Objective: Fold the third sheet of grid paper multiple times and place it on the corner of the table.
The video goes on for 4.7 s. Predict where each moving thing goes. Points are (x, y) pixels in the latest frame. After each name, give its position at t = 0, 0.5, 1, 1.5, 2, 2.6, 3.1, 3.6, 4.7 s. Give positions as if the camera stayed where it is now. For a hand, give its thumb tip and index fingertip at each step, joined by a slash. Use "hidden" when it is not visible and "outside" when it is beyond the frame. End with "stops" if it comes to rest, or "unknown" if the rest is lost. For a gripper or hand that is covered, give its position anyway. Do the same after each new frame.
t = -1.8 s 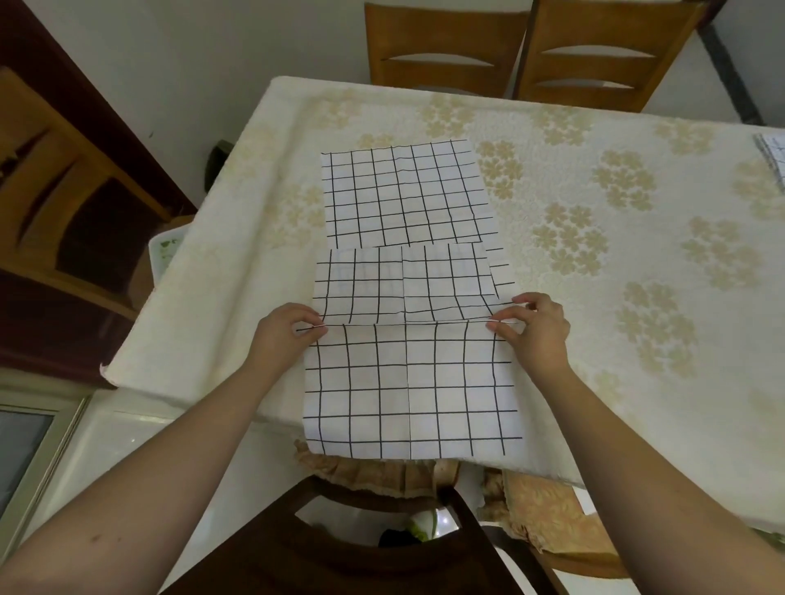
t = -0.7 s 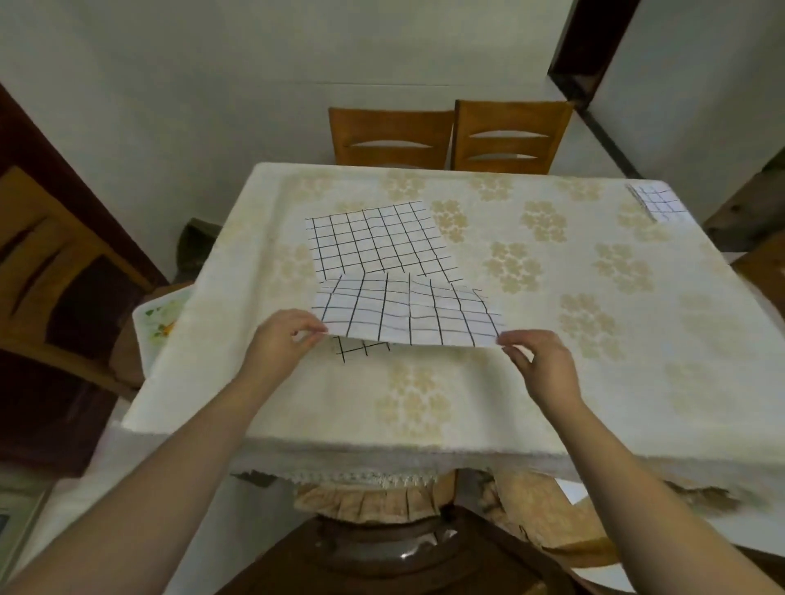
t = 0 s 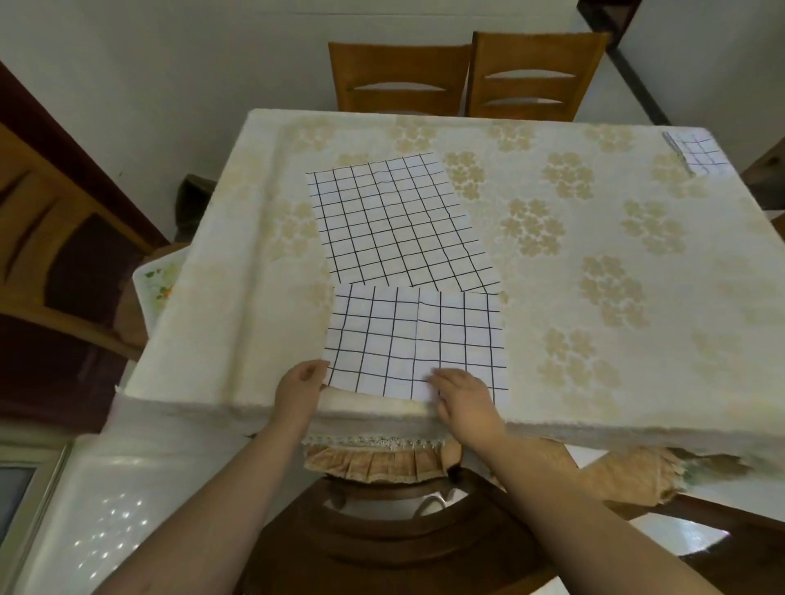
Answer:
white grid-patterned sheet: (417, 342) (416, 344) (415, 341) (433, 337) (458, 329) (459, 343) (459, 344) (455, 347) (459, 350)
left hand: (323, 364)/(329, 363) (323, 386)/(333, 375) (333, 363)/(341, 350) (395, 351)/(407, 340) (478, 368)/(487, 354) (435, 371)/(433, 338) (438, 373)/(435, 339) (405, 330)/(399, 323) (419, 338)/(415, 331)
right hand: (440, 397)/(429, 379) (408, 383)/(414, 353) (403, 366)/(410, 337) (440, 318)/(428, 323) (482, 329)/(502, 340) (494, 346)/(499, 343) (501, 349)/(504, 343) (489, 340)/(505, 332) (496, 343)/(504, 332)

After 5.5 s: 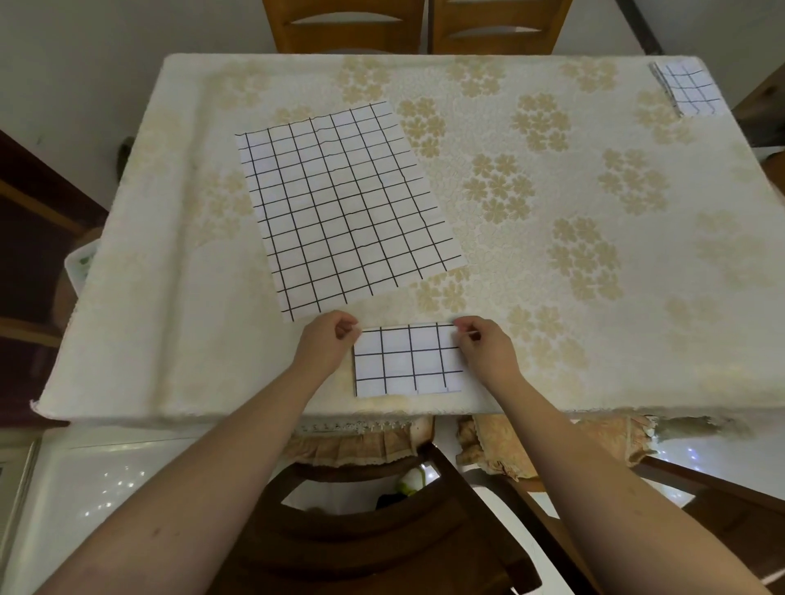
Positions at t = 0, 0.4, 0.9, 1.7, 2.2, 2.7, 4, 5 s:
white grid-patterned sheet: (410, 359) (406, 361) (405, 356) (411, 357) (407, 371) (381, 419) outside outside
left hand: (357, 328)/(355, 323) (355, 333)/(353, 332) (361, 320)/(358, 317) (364, 350)/(363, 349) (359, 362)/(355, 355) (324, 396)/(330, 393) outside outside
right hand: (461, 332)/(452, 322) (429, 332)/(424, 316) (414, 321)/(419, 324) (445, 326)/(448, 341) (443, 368)/(443, 367) (430, 416)/(426, 418) outside outside

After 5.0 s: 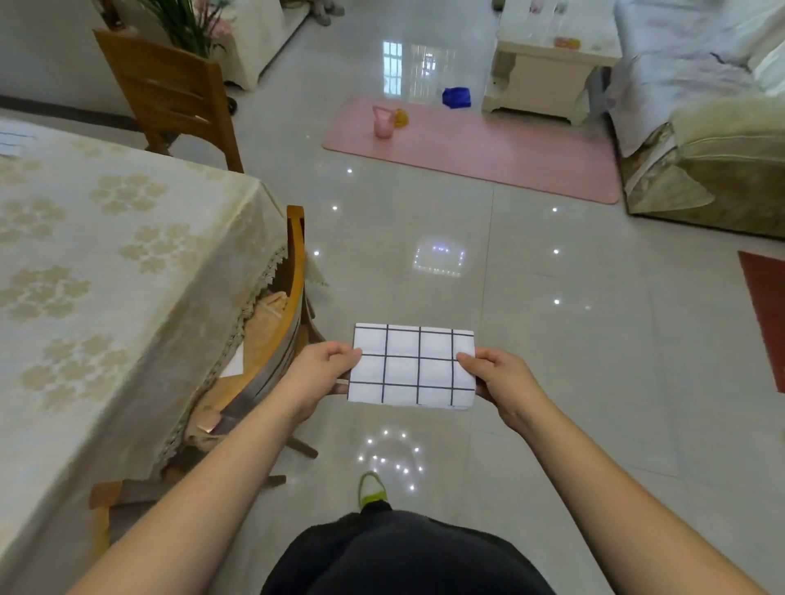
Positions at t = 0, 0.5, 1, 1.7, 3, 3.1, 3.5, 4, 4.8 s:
white grid-patterned sheet: (412, 366) (422, 289) (444, 209) (374, 140) (300, 36) (290, 34) (247, 15) outside outside
left hand: (361, 351)/(365, 360) (375, 278)/(377, 287) (406, 201)/(406, 206) (341, 143)/(342, 145) (272, 38)/(276, 43) (262, 36)/(266, 42) (220, 21)/(223, 29) outside outside
right hand: (459, 357)/(456, 362) (461, 281)/(460, 286) (474, 199)/(471, 205) (396, 124)/(395, 130) (314, 24)/(315, 28) (304, 21)/(305, 27) (260, 0)/(262, 6) outside outside

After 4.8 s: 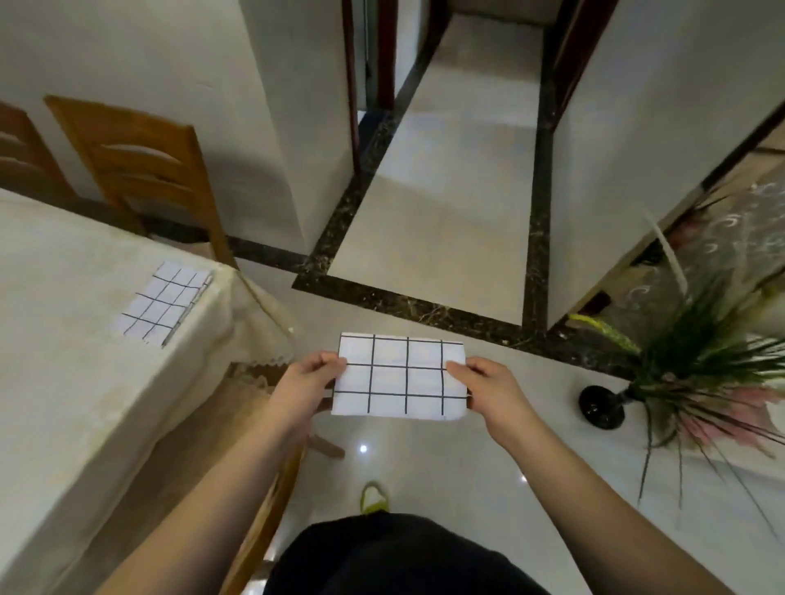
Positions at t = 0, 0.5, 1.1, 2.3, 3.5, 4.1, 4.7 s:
white grid-patterned sheet: (400, 375) (363, 289) (323, 231) (167, 293) (162, 294) (166, 305) (166, 305)
left hand: (345, 361)/(353, 367) (311, 285)/(315, 290) (283, 242)/(287, 252) (128, 323)/(127, 325) (107, 331)/(107, 334) (164, 314)/(139, 315) (152, 313)/(112, 316)
right hand: (449, 365)/(445, 369) (396, 266)/(393, 269) (341, 204)/(342, 209) (185, 259)/(183, 262) (165, 255)/(181, 256) (175, 308)/(155, 300) (169, 286)/(143, 278)

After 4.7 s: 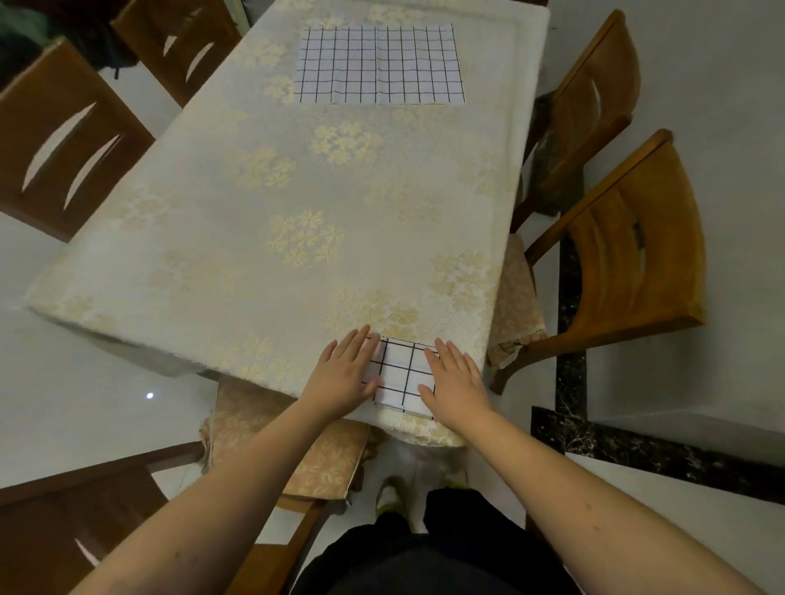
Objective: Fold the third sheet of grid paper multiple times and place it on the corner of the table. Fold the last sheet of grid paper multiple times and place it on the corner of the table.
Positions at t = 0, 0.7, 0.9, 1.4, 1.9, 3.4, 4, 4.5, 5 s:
left hand: (380, 376)/(374, 334) (351, 501)/(321, 452) (332, 568)/(290, 515) outside outside outside outside outside outside
right hand: (421, 379)/(430, 341) (391, 474)/(389, 434) (358, 526)/(347, 475) outside outside outside outside outside outside

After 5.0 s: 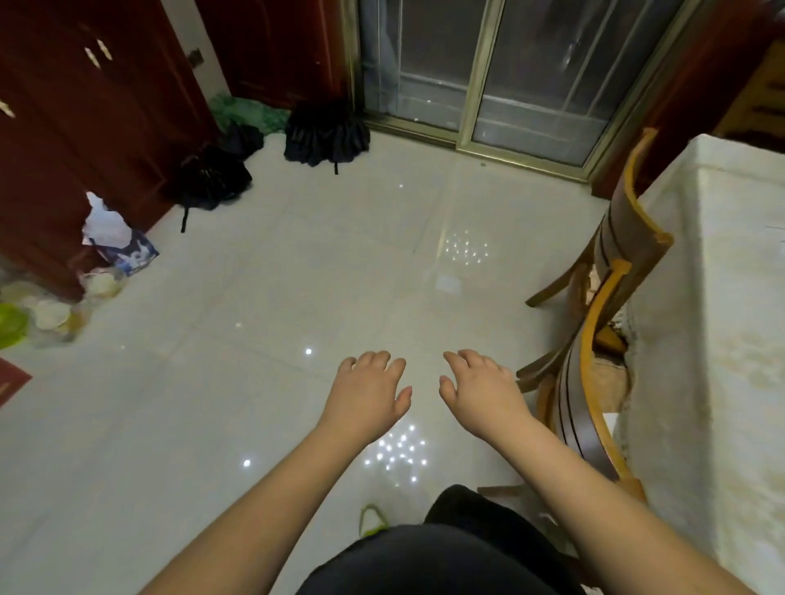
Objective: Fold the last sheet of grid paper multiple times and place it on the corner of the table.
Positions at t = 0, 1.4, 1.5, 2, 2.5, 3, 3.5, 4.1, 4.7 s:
left hand: (407, 385)/(399, 358) (512, 138)/(511, 145) (516, 140)/(511, 146) (627, 118)/(628, 127) (716, 144)/(730, 148) (779, 144)/(784, 167) outside outside (767, 247)/(778, 240)
right hand: (443, 372)/(447, 345) (527, 164)/(542, 156) (533, 156)/(548, 151) (631, 142)/(643, 149) (713, 164)/(732, 170) (760, 180)/(783, 194) outside outside outside

